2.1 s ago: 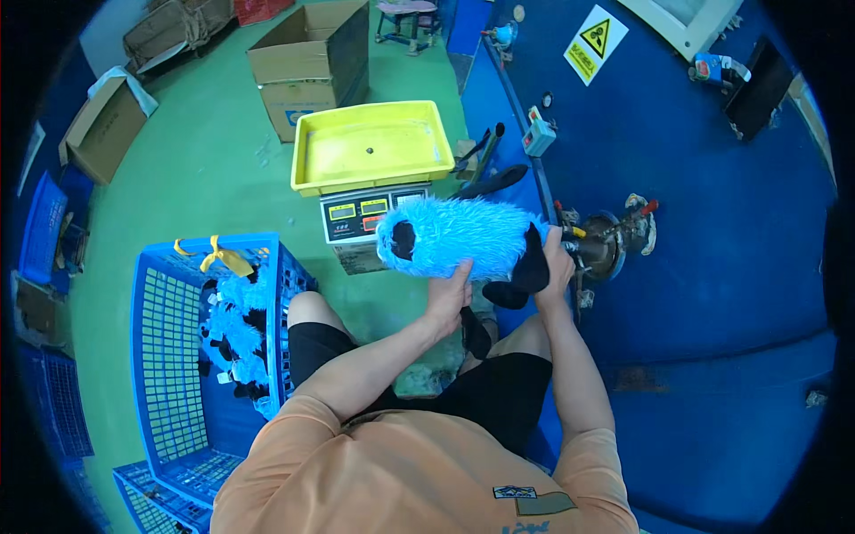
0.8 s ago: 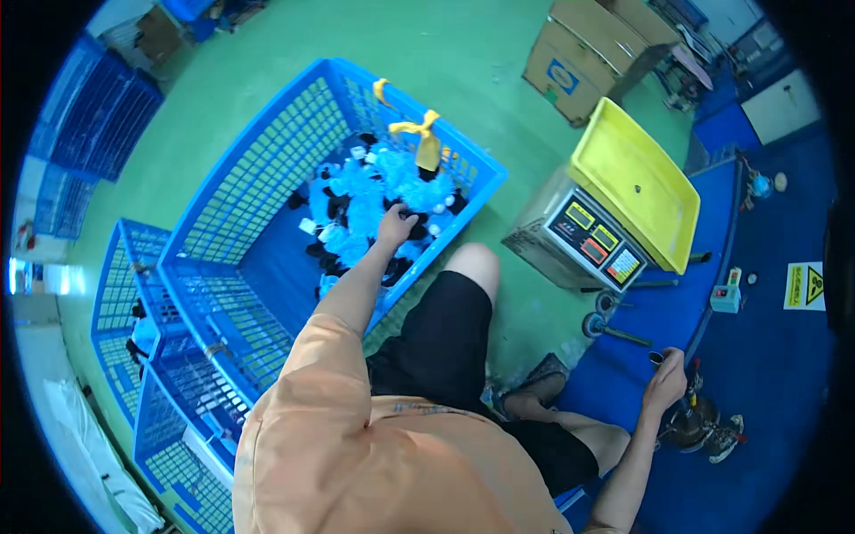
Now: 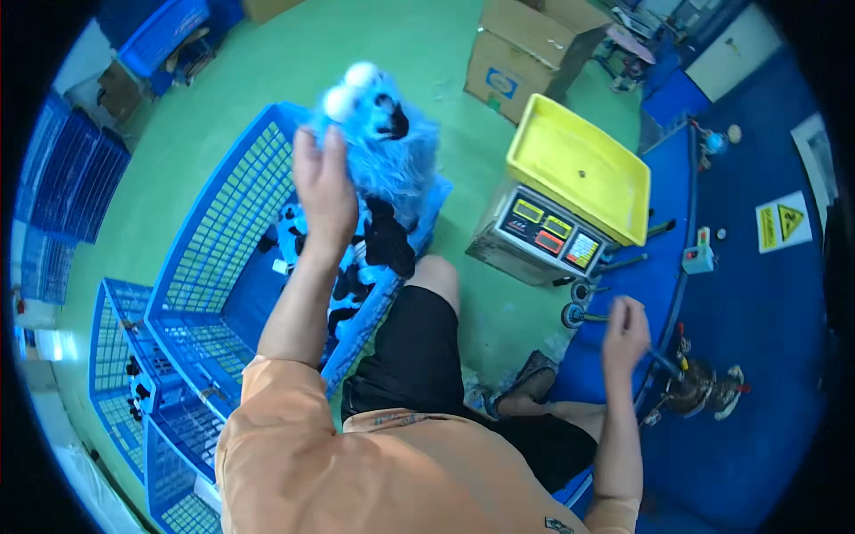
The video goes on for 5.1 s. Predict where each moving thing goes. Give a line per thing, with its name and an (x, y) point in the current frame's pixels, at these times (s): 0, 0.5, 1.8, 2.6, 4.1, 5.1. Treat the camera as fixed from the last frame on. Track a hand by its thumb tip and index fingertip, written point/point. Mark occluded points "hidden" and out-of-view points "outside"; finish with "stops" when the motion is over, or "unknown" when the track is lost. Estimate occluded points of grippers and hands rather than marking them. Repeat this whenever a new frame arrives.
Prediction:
blue furry plush toy with black limbs: (385, 154) (522, 270) (642, 333) (664, 360) stops
left hand: (341, 138)/(343, 133) (484, 230)/(498, 213) (614, 306)/(610, 308) (594, 305)/(597, 303) (613, 323)/(612, 317) (609, 317)/(606, 316)
right hand: (618, 309)/(615, 306) (545, 315)/(544, 288) (707, 380)/(712, 368) (637, 347)/(649, 339) (633, 346)/(643, 334) (636, 344)/(644, 330)

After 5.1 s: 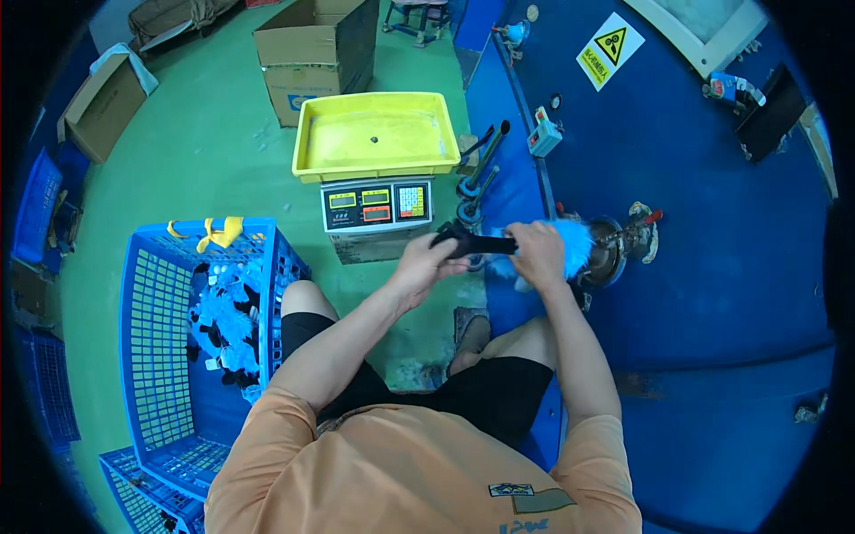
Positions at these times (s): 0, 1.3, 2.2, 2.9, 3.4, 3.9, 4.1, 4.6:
blue furry plush toy with black limbs: (548, 248) (551, 249) (542, 249) (496, 243) (489, 252) (554, 255) (533, 257) (519, 256)
left hand: (456, 243)/(457, 243) (463, 258)/(463, 253) (444, 242)/(441, 240) (385, 274)/(414, 276) (451, 259)/(449, 242) (466, 254)/(470, 249) (461, 232)/(461, 233) (439, 239)/(440, 238)
right hand: (514, 249)/(511, 233) (518, 249)/(515, 234) (504, 252)/(503, 237) (442, 252)/(440, 231) (485, 255)/(487, 235) (526, 252)/(531, 234) (512, 252)/(515, 235) (488, 254)/(498, 237)

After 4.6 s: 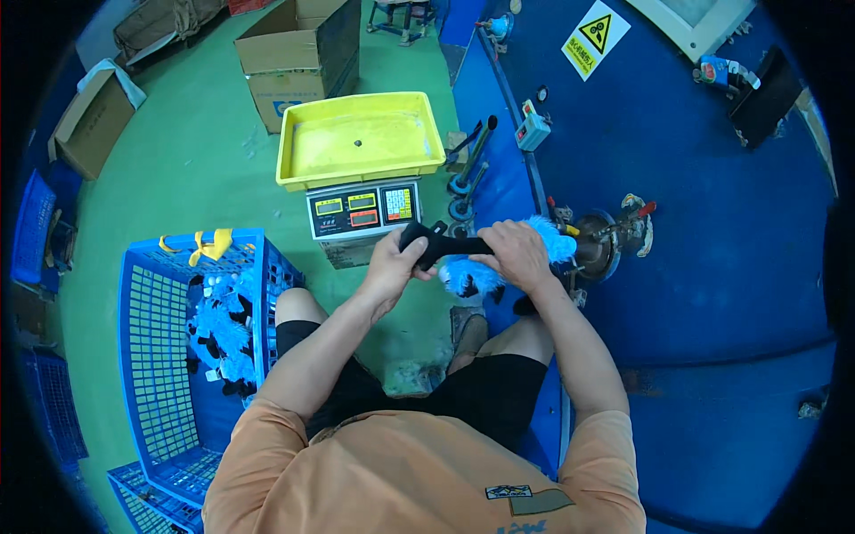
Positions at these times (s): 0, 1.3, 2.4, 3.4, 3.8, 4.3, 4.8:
blue furry plush toy with black limbs: (508, 255) (491, 246) (487, 243) (474, 245) (498, 246) (468, 240) (482, 245)
left hand: (424, 242)/(426, 240) (444, 240)/(440, 225) (425, 218)/(428, 207) (428, 258)/(418, 227) (451, 241)/(448, 223) (418, 242)/(410, 221) (442, 253)/(431, 231)
right hand: (476, 254)/(486, 237) (476, 239)/(489, 226) (478, 242)/(483, 234) (463, 243)/(473, 231) (506, 216)/(515, 228) (470, 217)/(479, 224) (494, 213)/(504, 223)

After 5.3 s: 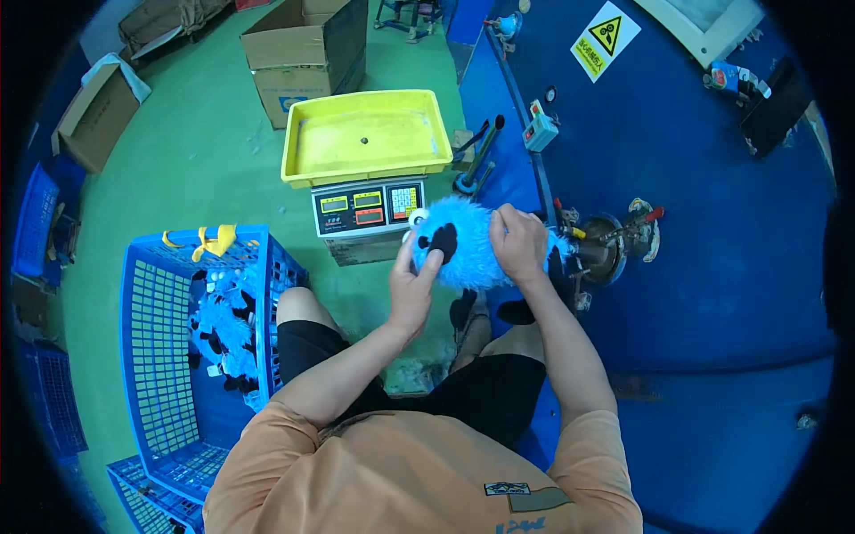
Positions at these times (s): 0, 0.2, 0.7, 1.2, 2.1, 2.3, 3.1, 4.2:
blue furry plush toy with black limbs: (484, 244) (465, 251) (500, 245) (495, 242) (435, 248) (470, 249) (439, 241) (418, 234)
left hand: (435, 255)/(421, 230) (416, 260)/(405, 243) (453, 256)/(441, 239) (448, 259)/(437, 242) (436, 265)/(432, 258) (475, 269)/(475, 280) (445, 263)/(443, 267) (426, 253)/(420, 254)
right hand: (494, 215)/(503, 226) (479, 219)/(487, 228) (521, 217)/(527, 227) (511, 216)/(520, 226) (457, 218)/(467, 223) (477, 222)/(487, 226) (483, 216)/(493, 224) (468, 210)/(476, 218)

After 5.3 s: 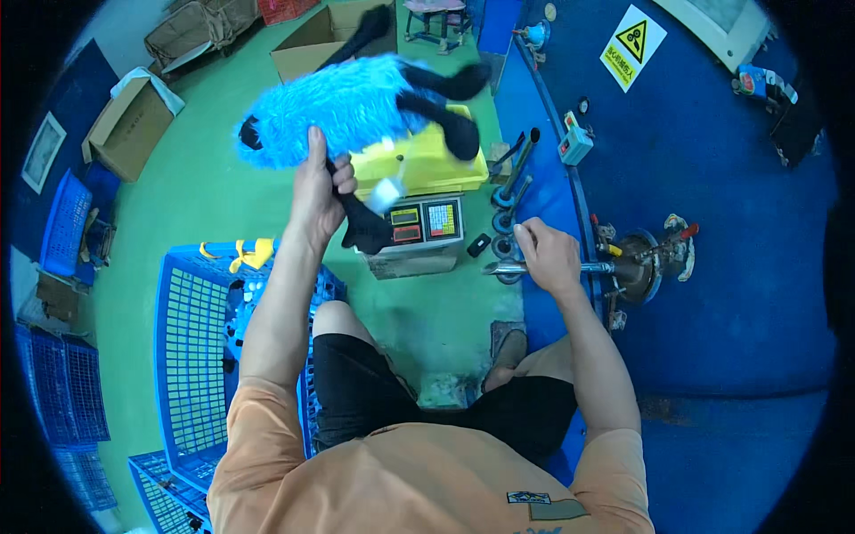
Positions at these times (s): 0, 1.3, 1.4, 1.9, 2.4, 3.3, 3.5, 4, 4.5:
blue furry plush toy with black limbs: (337, 111) (376, 160) (375, 160) (360, 144) (351, 263) (519, 258) (502, 259) (255, 280) (165, 527)
left hand: (321, 134)/(336, 154) (355, 186)/(355, 202) (356, 182)/(359, 196) (336, 166)/(352, 175) (339, 290)/(361, 292) (517, 278)/(518, 299) (507, 278)/(507, 302) (251, 305)/(276, 322) (166, 441)/(173, 434)
right hand: (521, 231)/(529, 237) (525, 231)/(534, 240) (525, 230)/(535, 239) (517, 231)/(528, 236) (444, 256)/(437, 248) (606, 254)/(590, 256) (579, 252)/(583, 258) (519, 237)/(524, 239) (528, 220)/(531, 219)

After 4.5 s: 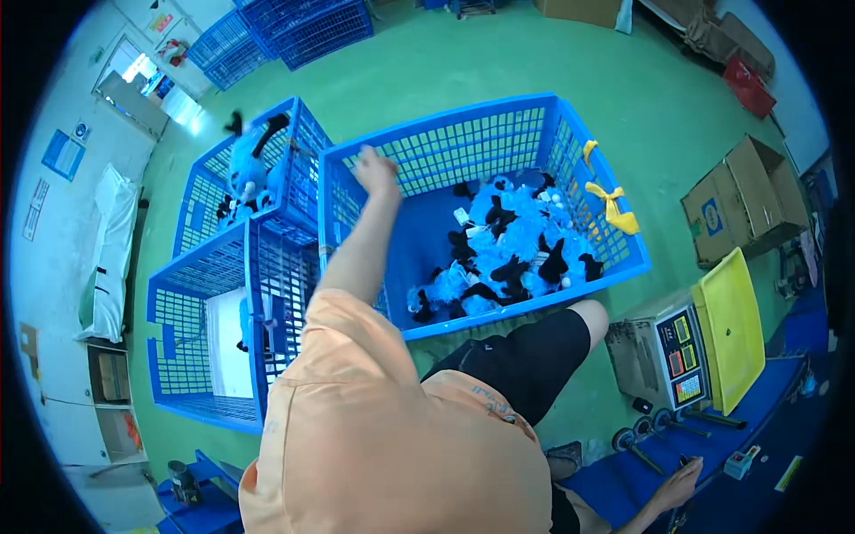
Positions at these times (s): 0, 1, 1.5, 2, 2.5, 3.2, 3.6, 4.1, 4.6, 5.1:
blue furry plush toy with black limbs: hidden (553, 244) (647, 331) (654, 394) (662, 401) (662, 476) (688, 465) (679, 493) (672, 499) (667, 502)
left hand: (366, 149)/(379, 156) (559, 254)/(554, 257) (604, 416)/(615, 410) (654, 378)/(660, 380) (672, 401)/(671, 405) (641, 451)/(647, 441) (675, 436)/(688, 420) (658, 434)/(661, 435) (663, 427)/(667, 423) (664, 447)/(670, 441)
right hand: (696, 460)/(692, 459) (690, 471)/(684, 469) (646, 370)/(676, 345) (633, 432)/(654, 429) (656, 439)/(659, 445) outside (680, 463)/(687, 464) (685, 488)/(688, 494) (666, 481)/(675, 480) (663, 474)/(671, 474)

